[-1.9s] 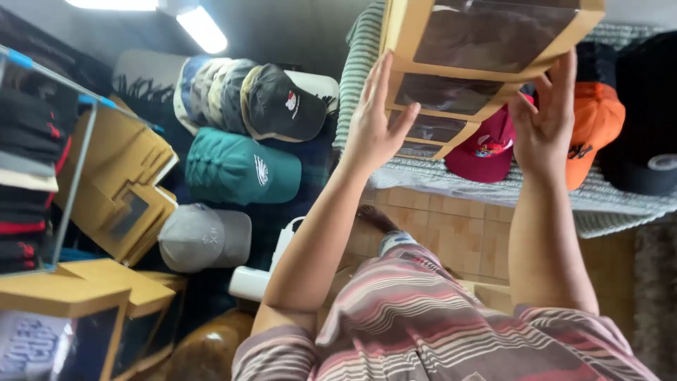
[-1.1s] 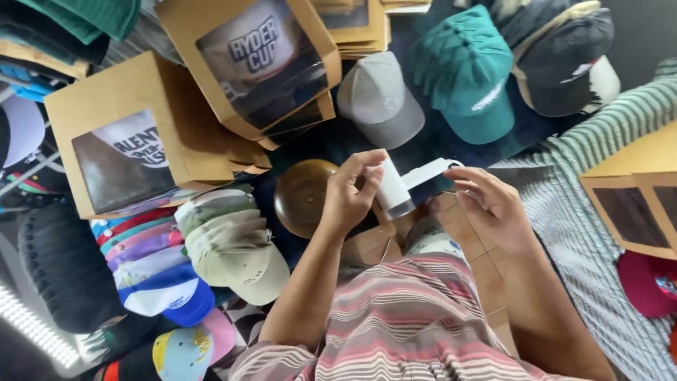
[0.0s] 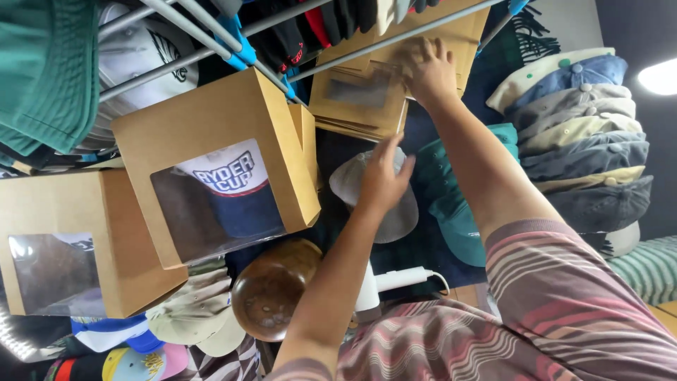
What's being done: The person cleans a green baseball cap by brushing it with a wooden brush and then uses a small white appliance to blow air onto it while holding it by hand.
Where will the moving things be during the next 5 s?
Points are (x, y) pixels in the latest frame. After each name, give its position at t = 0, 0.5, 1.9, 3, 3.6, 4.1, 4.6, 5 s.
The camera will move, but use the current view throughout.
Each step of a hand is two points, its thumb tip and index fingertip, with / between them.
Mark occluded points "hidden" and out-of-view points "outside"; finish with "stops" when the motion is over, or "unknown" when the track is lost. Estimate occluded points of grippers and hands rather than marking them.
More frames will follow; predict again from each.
brown cardboard cap box with clear window: (394, 69) (405, 71) outside outside outside outside outside outside
left hand: (409, 159)/(400, 136) (407, 108)/(394, 82) outside outside outside outside outside outside
right hand: (401, 77)/(401, 56) (438, 56)/(435, 49) (483, 346)/(470, 259) outside/(409, 374) outside outside outside outside

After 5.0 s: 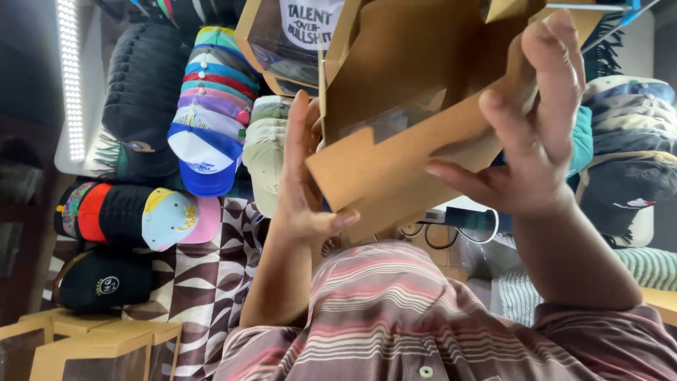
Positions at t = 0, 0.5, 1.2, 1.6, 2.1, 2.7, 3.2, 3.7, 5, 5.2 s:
brown cardboard cap box with clear window: (423, 116) (417, 113) (425, 118) (449, 139) (463, 146) (472, 165) (468, 161) (468, 144) (470, 137) (477, 145)
left hand: (353, 215)/(303, 98) (366, 219)/(319, 97) (374, 229)/(337, 142) (399, 242)/(381, 160) (392, 245)/(378, 167) (394, 249)/(397, 164) (400, 251)/(406, 167) (382, 231)/(382, 136) (359, 194)/(400, 139) (364, 184)/(406, 139)
right hand: (424, 171)/(472, 108) (393, 195)/(379, 143) (539, 94)/(535, 73) (471, 103)/(446, 87) (562, 166)/(595, 92) (557, 166)/(577, 112) (507, 145)/(522, 79) (562, 259)/(541, 157) (521, 198)/(518, 125) (531, 207)/(547, 132)

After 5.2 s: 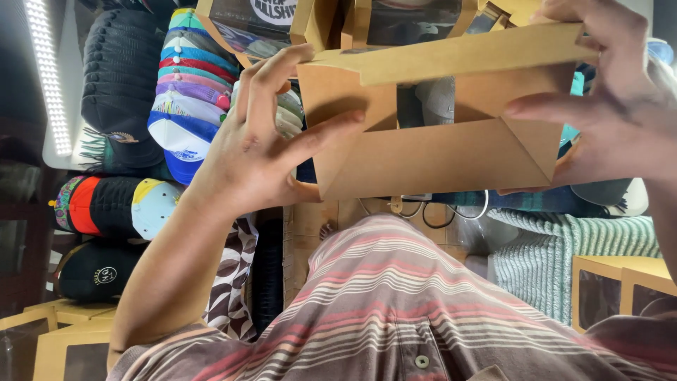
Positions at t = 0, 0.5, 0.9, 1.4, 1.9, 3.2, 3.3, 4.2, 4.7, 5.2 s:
brown cardboard cap box with clear window: (436, 119) (441, 123) (422, 144) (421, 137) (429, 134) (439, 128) (439, 128) (444, 119) (437, 106) (398, 115)
left hand: (329, 165)/(355, 115) (359, 223)/(320, 106) (369, 211)/(365, 139) (348, 191)/(356, 128) (354, 191)/(357, 124) (368, 223)/(347, 132) (366, 211)/(352, 136) (385, 208)/(402, 197) (348, 188)/(308, 85) (334, 170)/(303, 121)
right hand: (497, 181)/(507, 100) (573, 204)/(603, 51) (507, 152)/(479, 104) (448, 162)/(436, 90) (449, 108)/(430, 86) (516, 88)/(482, 67) (504, 96)/(484, 50) (545, 139)/(504, 128) (474, 177)/(468, 152) (438, 162)/(440, 153)

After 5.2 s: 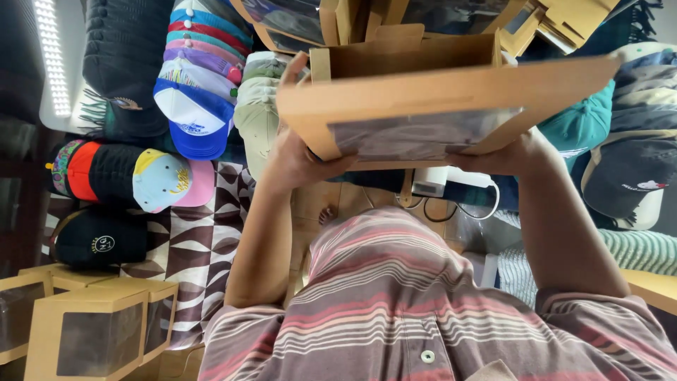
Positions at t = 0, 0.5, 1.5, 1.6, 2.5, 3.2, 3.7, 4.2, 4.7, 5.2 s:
brown cardboard cap box with clear window: (423, 106) (398, 107) (404, 103) (402, 106) (398, 123) (399, 127) (400, 133) (404, 144) (407, 147) (415, 164)
left hand: (352, 159)/(324, 103) (364, 147)/(345, 97) (350, 89)/(337, 47) (352, 89)/(340, 54) (346, 100)/(336, 80) (350, 103)/(339, 89) (342, 105)/(340, 98) (348, 113)/(341, 102) (344, 119)/(344, 103) (365, 123)/(365, 114)
right hand: (457, 159)/(460, 150) (444, 152)/(448, 103) (482, 64)/(481, 43) (478, 64)/(479, 49) (471, 73)/(466, 75) (465, 76)/(470, 75) (460, 86)/(464, 73) (416, 94)/(408, 88) (428, 109)/(417, 93) (420, 118)/(404, 113)

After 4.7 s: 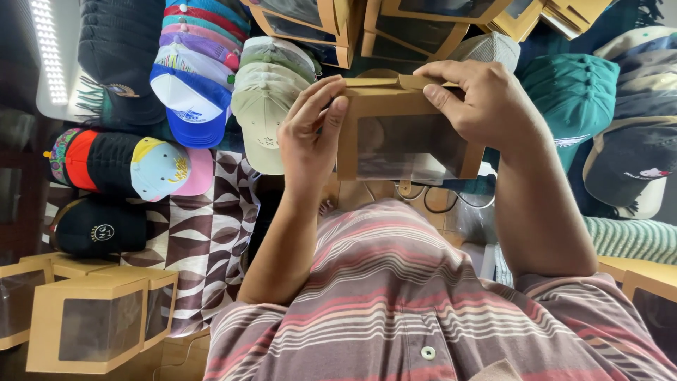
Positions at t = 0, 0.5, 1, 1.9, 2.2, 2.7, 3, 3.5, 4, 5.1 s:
brown cardboard cap box with clear window: (408, 129) (416, 147) (422, 143) (415, 138) (407, 104) (391, 112) (392, 101) (334, 77) (340, 73) (349, 96)
left hand: (343, 100)/(343, 84) (365, 105)/(365, 95) (407, 185)/(412, 113) (388, 189)/(399, 98) (385, 135)/(364, 85) (397, 129)/(339, 79) (401, 127)/(381, 78) (350, 110)/(324, 55) (373, 104)/(372, 50) (344, 72)/(335, 9)
right hand: (430, 91)/(419, 74) (421, 100)/(405, 95) (425, 93)/(415, 77) (414, 108)/(410, 78) (439, 100)/(446, 62) (426, 148)/(440, 73) (431, 137)/(442, 66) (372, 112)/(384, 45) (364, 123)/(396, 73) (383, 129)/(405, 94)

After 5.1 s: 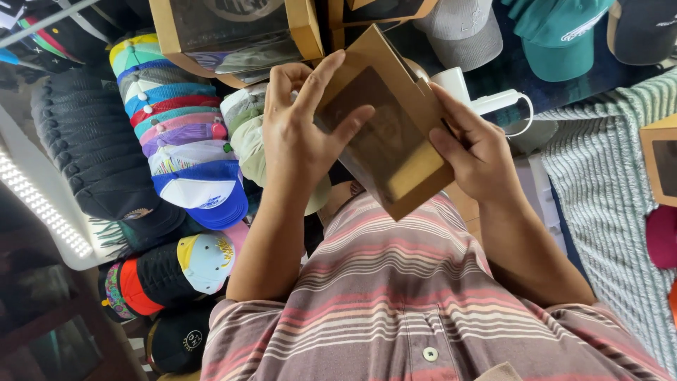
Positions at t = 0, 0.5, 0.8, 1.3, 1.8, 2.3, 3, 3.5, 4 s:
brown cardboard cap box with clear window: (383, 125) (392, 159) (403, 136) (408, 142) (431, 102) (465, 97) outside outside outside
left hand: (368, 105)/(335, 52) (377, 122)/(372, 104) (360, 88)/(355, 91) (388, 111)/(388, 90) (382, 110)/(382, 75) (440, 145)/(407, 75) outside unknown
right hand: (430, 136)/(433, 89) (424, 136)/(412, 103) (432, 196)/(440, 85) (423, 190)/(425, 97) (467, 128)/(509, 45) (479, 152)/(540, 70) outside unknown

